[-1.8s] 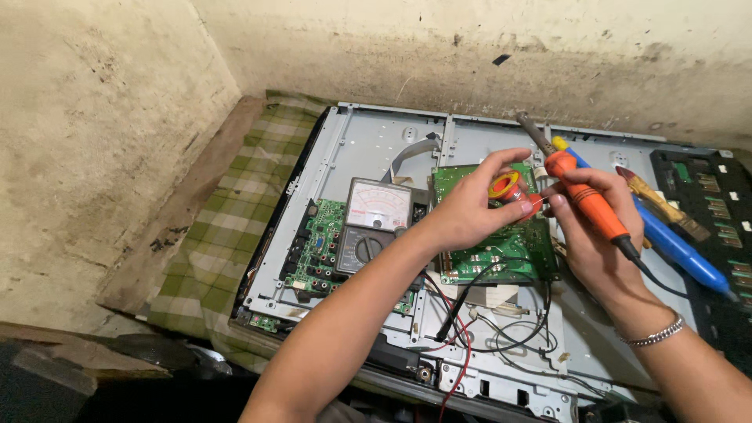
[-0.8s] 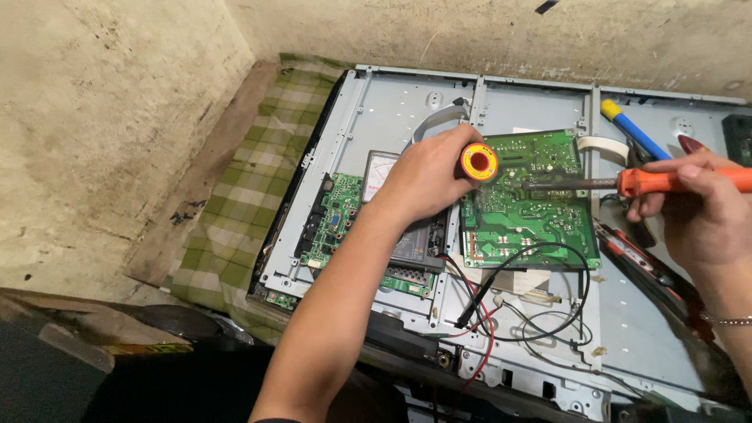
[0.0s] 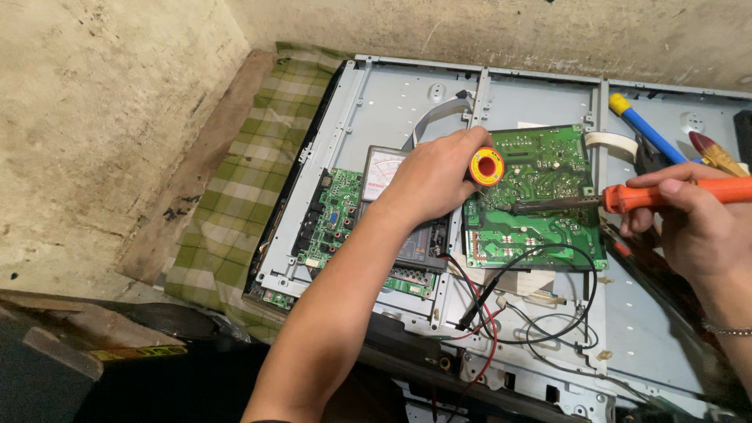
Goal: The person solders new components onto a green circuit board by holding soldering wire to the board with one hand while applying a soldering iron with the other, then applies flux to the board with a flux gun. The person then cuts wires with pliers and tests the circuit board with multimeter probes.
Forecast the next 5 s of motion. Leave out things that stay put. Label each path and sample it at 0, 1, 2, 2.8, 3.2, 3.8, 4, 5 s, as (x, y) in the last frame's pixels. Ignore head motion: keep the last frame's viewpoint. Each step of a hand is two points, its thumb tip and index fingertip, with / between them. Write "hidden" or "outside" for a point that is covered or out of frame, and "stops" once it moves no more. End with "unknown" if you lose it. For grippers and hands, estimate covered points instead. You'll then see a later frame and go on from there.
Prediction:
orange-handled soldering iron: (629, 197) (628, 199) (628, 198) (628, 199) (628, 198) (628, 200) (627, 200) outside
left hand: (471, 182)/(482, 151) (479, 184)/(484, 153) (483, 189)/(489, 155) (484, 187)/(489, 155) (484, 188)/(489, 156) (482, 190)/(489, 157) (485, 190)/(488, 156) (499, 179)/(494, 135)
right hand: (661, 188)/(637, 187) (659, 186)/(635, 185) (656, 185)/(631, 185) (658, 186)/(634, 185) (657, 187)/(634, 186) (659, 186)/(636, 186) (656, 186)/(634, 187) outside

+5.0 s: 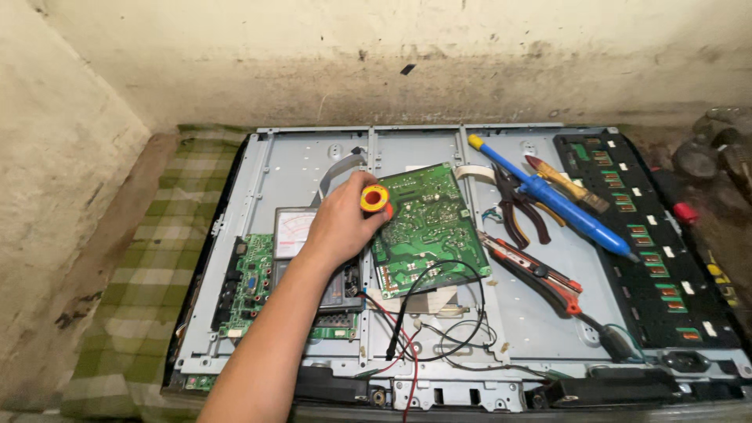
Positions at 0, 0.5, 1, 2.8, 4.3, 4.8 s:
yellow and orange solder wire spool: (376, 201) (366, 196) (294, 184) (280, 192) stops
orange-handled soldering iron: (567, 193) (609, 180) (629, 181) (596, 113) (487, 233) (489, 234)
blue desoldering pump with yellow cap: (546, 194) (543, 196) (565, 173) (372, 195) (308, 169) (309, 172)
left hand: (387, 219)/(374, 185) (377, 200)/(360, 174) (326, 187)/(289, 177) (420, 202)/(392, 176) (277, 162)/(310, 149) (278, 169)/(313, 151)
right hand: (748, 150)/(738, 138) (584, 226)/(593, 185) (601, 217)/(615, 179) (622, 156)/(602, 136) (508, 226)/(490, 224) (508, 226)/(492, 225)

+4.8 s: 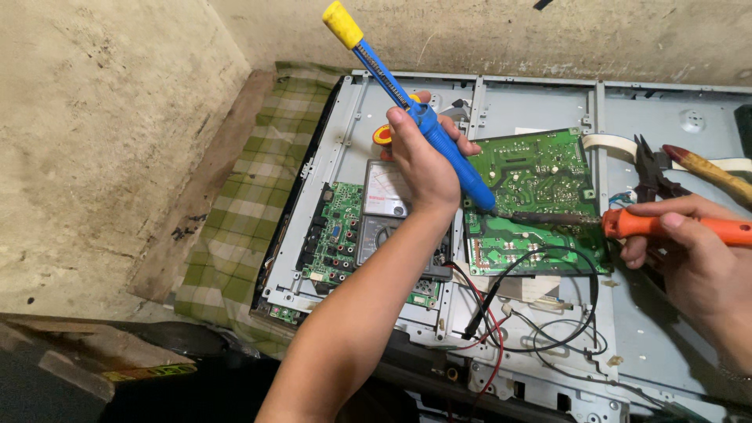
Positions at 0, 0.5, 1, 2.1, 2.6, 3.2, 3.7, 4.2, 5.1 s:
orange-handled soldering iron: (629, 223) (628, 225) (627, 228) hidden (653, 157) (678, 173) (636, 212) (627, 214) (622, 217)
blue desoldering pump with yellow cap: (425, 121) (427, 126) (427, 127) (585, 224) (625, 250) (437, 123) (410, 115) (421, 120) (425, 118)
left hand: (391, 115)/(429, 97) (402, 121)/(430, 111) (418, 126)/(436, 124) (552, 232)/(606, 185) (608, 252)/(630, 221) (482, 114)/(439, 84) (391, 108)/(407, 92) (398, 112)/(421, 95) (403, 113)/(424, 97)

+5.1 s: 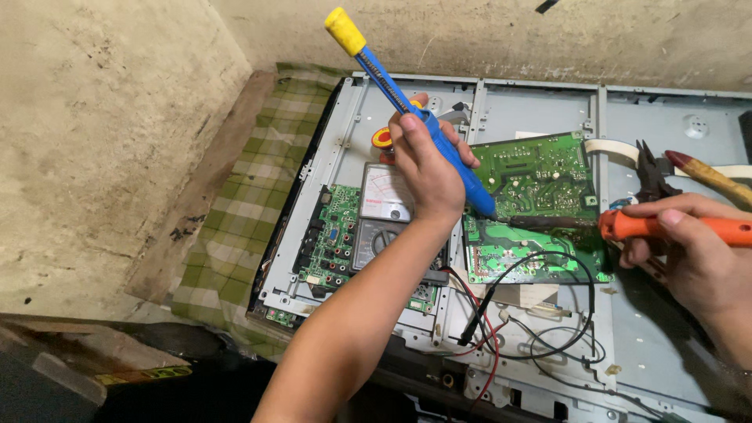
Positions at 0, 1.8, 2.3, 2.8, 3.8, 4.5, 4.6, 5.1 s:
orange-handled soldering iron: (625, 226) hidden (689, 161) (657, 192) (623, 225) stops
blue desoldering pump with yellow cap: (425, 123) (607, 244) (642, 289) (455, 138) (416, 123) (421, 126) stops
left hand: (403, 118)/(425, 102) (585, 244)/(627, 204) (644, 279)/(685, 228) (507, 127)/(478, 94) (445, 97)/(433, 101) (453, 100)/(440, 104) stops

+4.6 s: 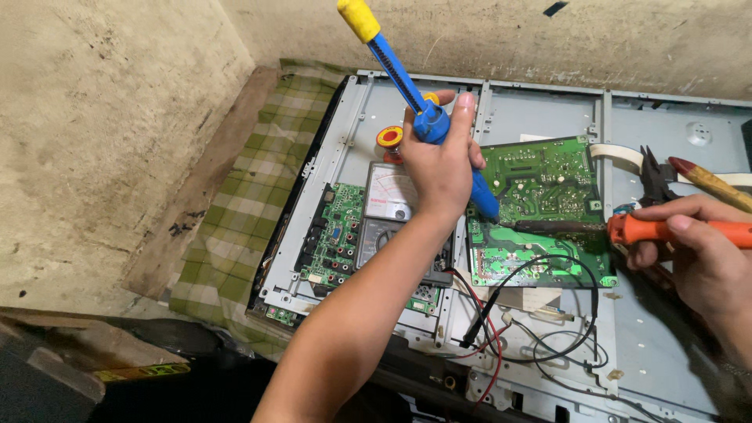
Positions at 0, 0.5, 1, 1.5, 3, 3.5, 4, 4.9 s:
orange-handled soldering iron: (633, 229) (633, 229) (633, 229) (640, 232) hidden hidden (738, 175) (634, 248)
blue desoldering pump with yellow cap: (432, 123) (435, 127) (435, 134) (424, 127) hidden (674, 168) stops
left hand: (467, 98)/(453, 102) (469, 101)/(455, 104) (447, 118)/(452, 107) (406, 120)/(438, 120) (526, 256)/(499, 149) (505, 167)/(487, 140) (473, 176)/(463, 159) (477, 177)/(459, 157)

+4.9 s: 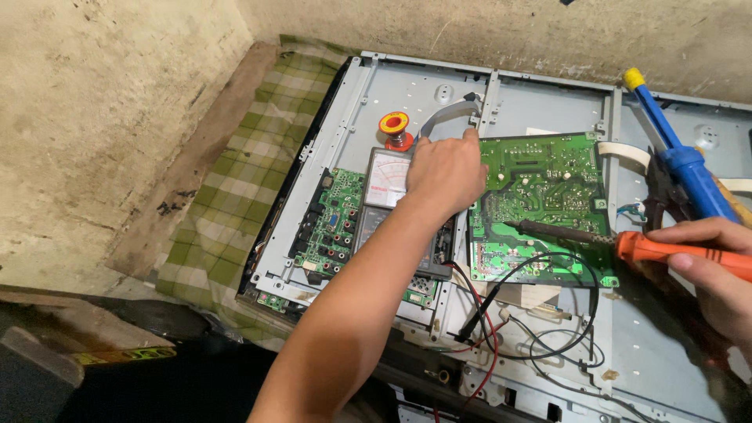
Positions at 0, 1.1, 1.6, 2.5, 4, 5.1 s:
orange-handled soldering iron: (640, 248) (640, 250) (639, 249) (664, 238) (634, 245) (633, 248)
left hand: (485, 168)/(468, 147) (499, 176)/(471, 151) stops
right hand: (673, 258)/(662, 235) (671, 265)/(658, 242) (668, 264)/(658, 240) (704, 256)/(689, 230) (665, 253)/(650, 234) (667, 262)/(648, 240)

